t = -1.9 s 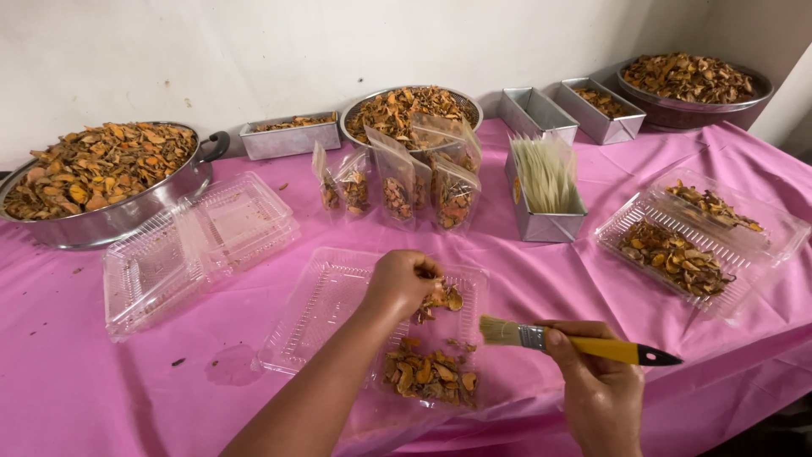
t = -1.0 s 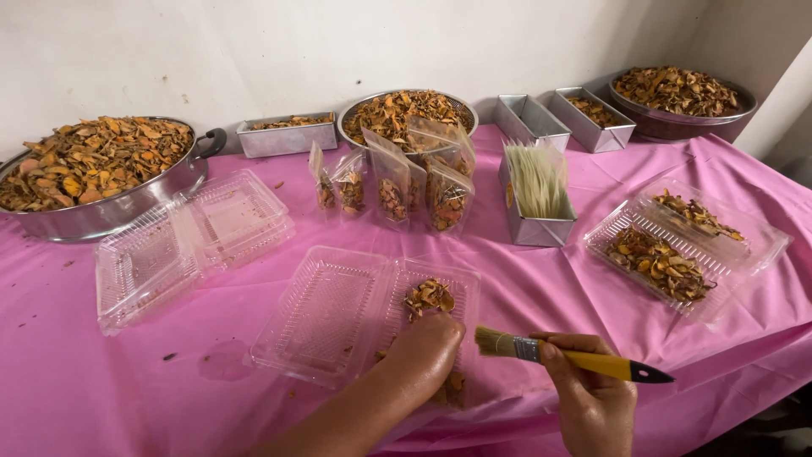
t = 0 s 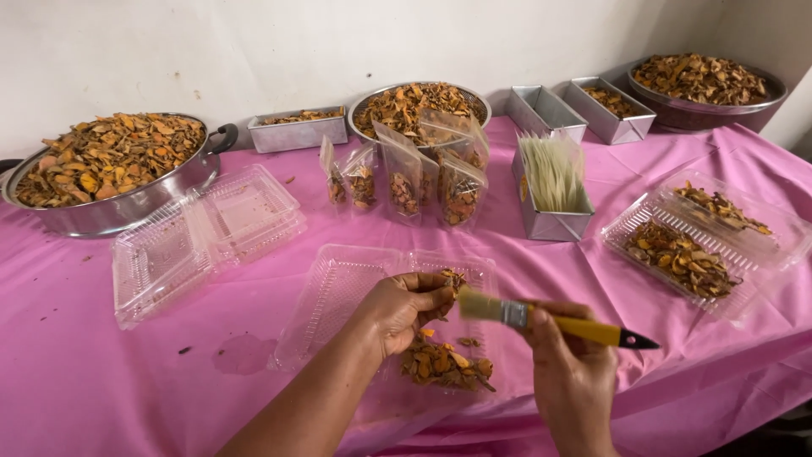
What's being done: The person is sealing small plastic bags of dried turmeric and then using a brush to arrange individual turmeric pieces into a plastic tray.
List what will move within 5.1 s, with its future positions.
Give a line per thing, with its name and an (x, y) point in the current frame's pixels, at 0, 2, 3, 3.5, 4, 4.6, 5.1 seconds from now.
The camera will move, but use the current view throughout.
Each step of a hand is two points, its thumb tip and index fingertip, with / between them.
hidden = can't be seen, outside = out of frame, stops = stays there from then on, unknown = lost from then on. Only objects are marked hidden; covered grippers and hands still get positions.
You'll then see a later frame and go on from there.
yellow-handled paintbrush: (556, 322) hidden hidden hidden (613, 365) (501, 328) (520, 326)

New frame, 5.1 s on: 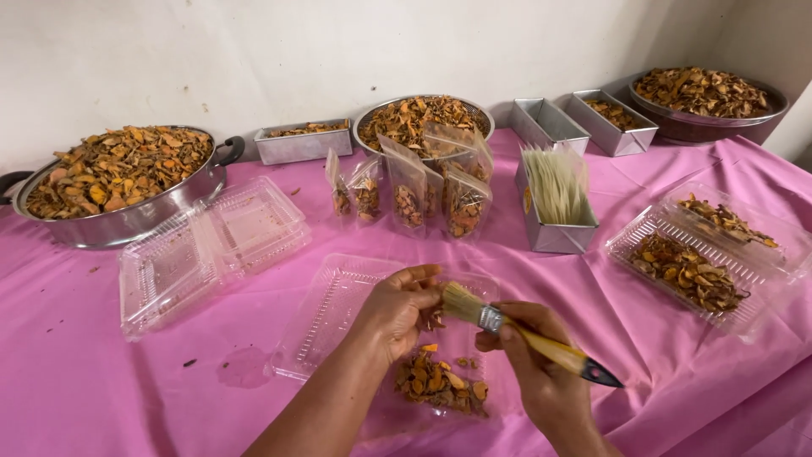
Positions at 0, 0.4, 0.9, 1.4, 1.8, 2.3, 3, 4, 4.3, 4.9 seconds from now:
yellow-handled paintbrush: (527, 336) (460, 389) (522, 393) (571, 371) (549, 353) (623, 356) (615, 366) (562, 361) (558, 356) (607, 345)
clear plastic clamshell tray: (387, 333) (387, 333) (404, 336) stops
pinch of dried turmeric pieces: (433, 308) (437, 279) hidden hidden hidden hidden hidden hidden hidden hidden
pinch of dried turmeric pieces: hidden hidden hidden hidden hidden hidden hidden (460, 322) (467, 317) (439, 274)
left hand: (441, 290)/(437, 270) (438, 284)/(439, 249) (453, 292)/(452, 286) (434, 343)/(445, 348) (456, 294)/(458, 284) (477, 356)/(472, 352) (478, 374)/(490, 371) (461, 318)/(462, 311) (467, 311)/(465, 302) (432, 276)/(448, 267)
right hand: (508, 331)/(502, 312) (450, 423)/(453, 380) (503, 407)/(490, 388) (539, 363)/(526, 350) (528, 356)/(514, 328) (594, 350)/(579, 324) (587, 358)/(571, 338) (536, 356)/(526, 334) (535, 344)/(520, 327) (589, 334)/(576, 320)

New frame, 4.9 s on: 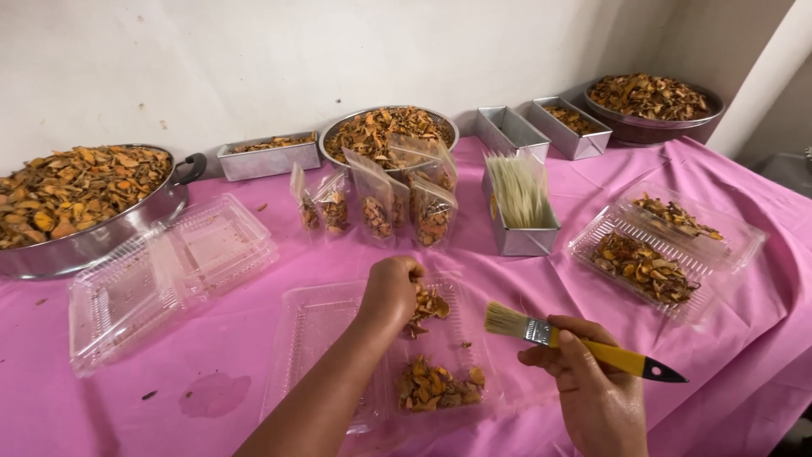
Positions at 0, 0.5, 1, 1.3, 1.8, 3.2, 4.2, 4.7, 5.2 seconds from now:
yellow-handled paintbrush: (584, 345) (597, 351) (598, 353) (604, 353) (604, 354) (604, 358) (535, 363) (554, 361) (575, 368)
pinch of dried turmeric pieces: hidden hidden hidden hidden hidden hidden (437, 330) (411, 284) hidden
left hand: (410, 286)/(426, 275) (450, 345)/(456, 352) (457, 351)/(463, 355) (467, 368)/(478, 365) (469, 410)/(473, 395) (498, 390)/(478, 386) (446, 325)/(448, 327) (406, 292)/(414, 292) (438, 348)/(436, 348)
right hand: (566, 335)/(552, 322) (580, 339)/(566, 324) (579, 341)/(567, 326) (585, 339)/(572, 326) (586, 340)/(571, 327) (584, 343)/(572, 331) (503, 354)/(492, 337) (527, 352)/(515, 336) (549, 357)/(536, 339)

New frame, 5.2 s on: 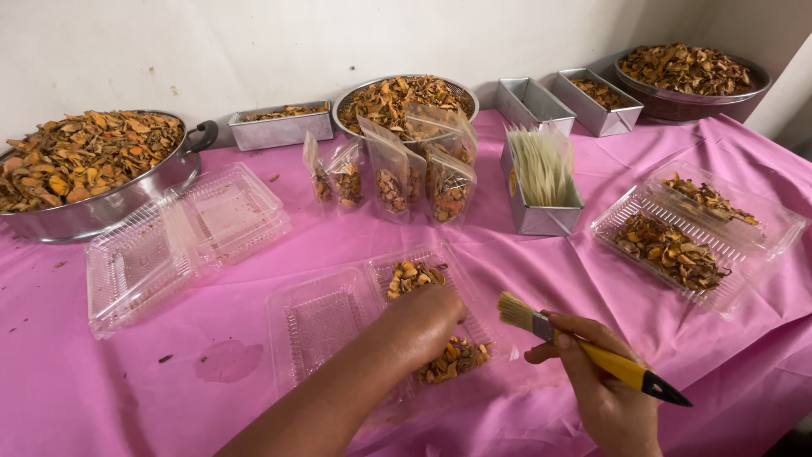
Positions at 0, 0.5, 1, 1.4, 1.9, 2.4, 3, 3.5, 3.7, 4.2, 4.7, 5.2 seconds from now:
yellow-handled paintbrush: (589, 350) (592, 353) (587, 356) (574, 356) (554, 354) (551, 338) (588, 340) (592, 346) (591, 348) (587, 349) (585, 350) (561, 347)
pinch of dried turmeric pieces: hidden hidden hidden (449, 327) (455, 311) (466, 319) (425, 275) hidden hidden hidden hidden hidden
left hand: (446, 326)/(444, 325) (420, 352)/(449, 341) (441, 305)/(437, 306) (439, 335)/(448, 335) (451, 312)/(454, 304) (463, 314)/(464, 306) (419, 276)/(422, 283) (453, 344)/(459, 359) (452, 343)/(452, 353) (456, 346)/(461, 363) (457, 353)/(457, 361) (476, 332)/(471, 341)
right hand: (562, 338)/(548, 320) (562, 340)/(548, 322) (557, 342)/(543, 322) (545, 344)/(530, 324) (527, 343)/(513, 324) (526, 331)/(512, 313) (562, 329)/(548, 315) (563, 333)/(546, 320) (562, 335)/(545, 321) (560, 336)/(544, 322) (558, 338)/(542, 323) (535, 339)/(522, 322)

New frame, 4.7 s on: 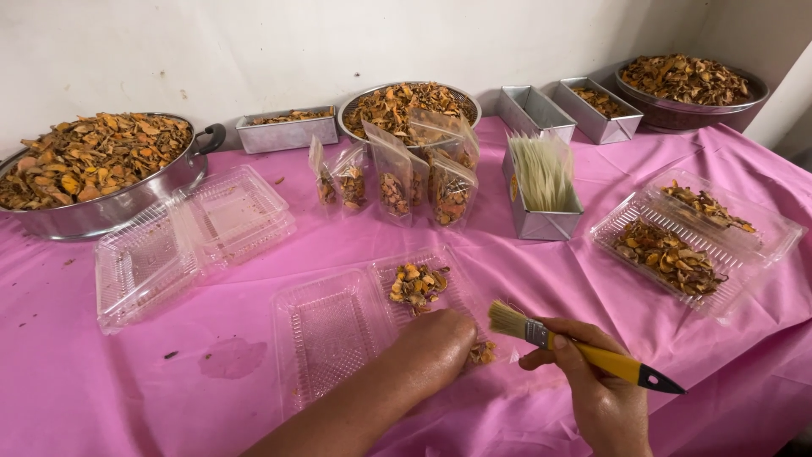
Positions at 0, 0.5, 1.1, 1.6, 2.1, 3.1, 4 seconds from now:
yellow-handled paintbrush: (584, 349) (560, 346) (562, 338) (548, 337) (568, 324) (592, 331) (556, 332)
pinch of dried turmeric pieces: hidden (468, 324) (462, 313) (458, 305) (447, 275) hidden hidden
left hand: (458, 353)/(458, 361) (476, 332)/(472, 341) (466, 318)/(468, 318) (458, 312)/(465, 311) (447, 287)/(448, 280) (456, 335)/(461, 354) (464, 310)/(464, 300)
right hand: (557, 337)/(541, 323) (534, 338)/(522, 321) (544, 332)/(530, 321) (535, 329)/(521, 316) (553, 318)/(540, 306) (577, 321)/(565, 309) (539, 325)/(525, 312)

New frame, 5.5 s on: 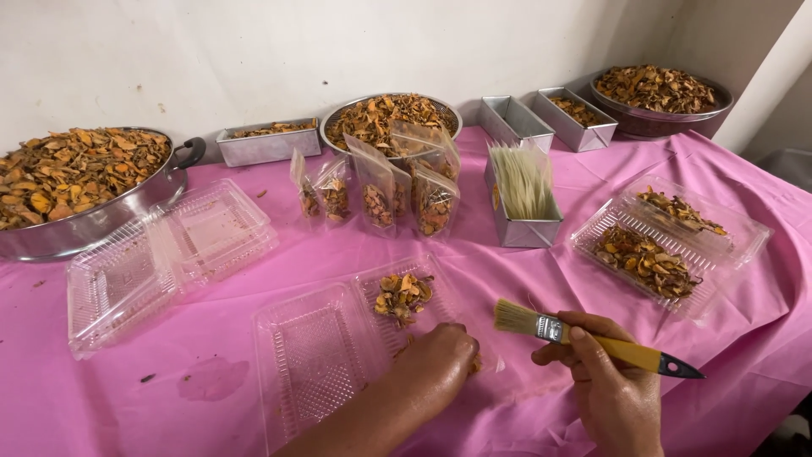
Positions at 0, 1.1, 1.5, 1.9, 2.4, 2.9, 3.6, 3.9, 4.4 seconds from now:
yellow-handled paintbrush: (595, 343) (537, 337) (543, 345) (565, 347) (576, 349) (570, 355) (559, 350) (530, 365) (544, 359)
pinch of dried turmeric pieces: hidden (440, 325) (429, 291) (427, 285) hidden hidden hidden hidden hidden
pinch of dried turmeric pieces: hidden hidden hidden hidden hidden hidden (429, 348) (432, 328) (442, 325)
left hand: (460, 372)/(457, 377) (444, 325)/(444, 314) (434, 292)/(434, 277) (406, 301)/(419, 303) (433, 330)/(434, 337) (435, 366)/(438, 379) (425, 349)/(431, 360) (434, 333)/(438, 323) (438, 322)/(440, 312)
right hand: (577, 331)/(561, 318) (513, 330)/(502, 316) (519, 337)/(507, 322) (541, 335)/(527, 323) (551, 338)/(536, 325) (548, 345)/(531, 330) (536, 339)/(522, 325) (507, 356)/(493, 342) (516, 351)/(500, 332)

